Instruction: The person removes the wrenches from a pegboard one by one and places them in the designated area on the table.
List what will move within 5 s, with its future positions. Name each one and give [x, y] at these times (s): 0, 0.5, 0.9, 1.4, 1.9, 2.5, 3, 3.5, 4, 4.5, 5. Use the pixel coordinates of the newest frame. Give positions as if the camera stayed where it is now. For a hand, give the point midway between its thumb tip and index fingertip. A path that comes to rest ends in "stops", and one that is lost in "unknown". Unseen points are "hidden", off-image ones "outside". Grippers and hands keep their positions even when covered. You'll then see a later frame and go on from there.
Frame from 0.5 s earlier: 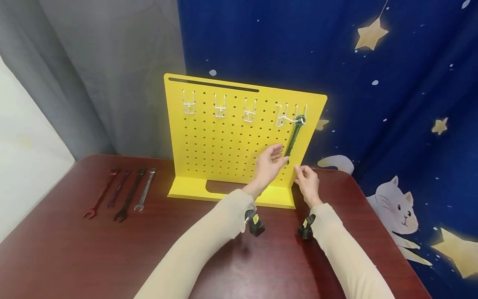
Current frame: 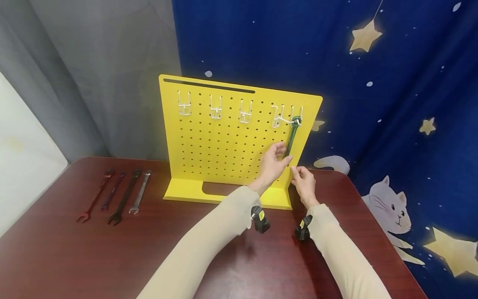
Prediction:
green combination wrench: [291, 140] [292, 143] [291, 146] [294, 150] [293, 155] [265, 169] [232, 179] [195, 187] [162, 187] [136, 186] [111, 186]
left hand: [284, 149] [286, 152] [287, 154] [289, 159] [288, 165] [260, 179] [227, 189] [189, 194] [155, 192] [129, 190] [105, 189]

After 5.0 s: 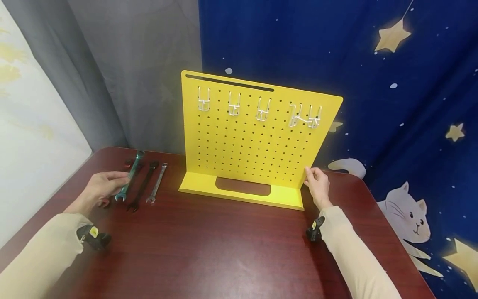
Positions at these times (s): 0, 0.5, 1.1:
green combination wrench: [131, 176] [112, 177] hidden
left hand: [126, 179] [106, 180] unknown

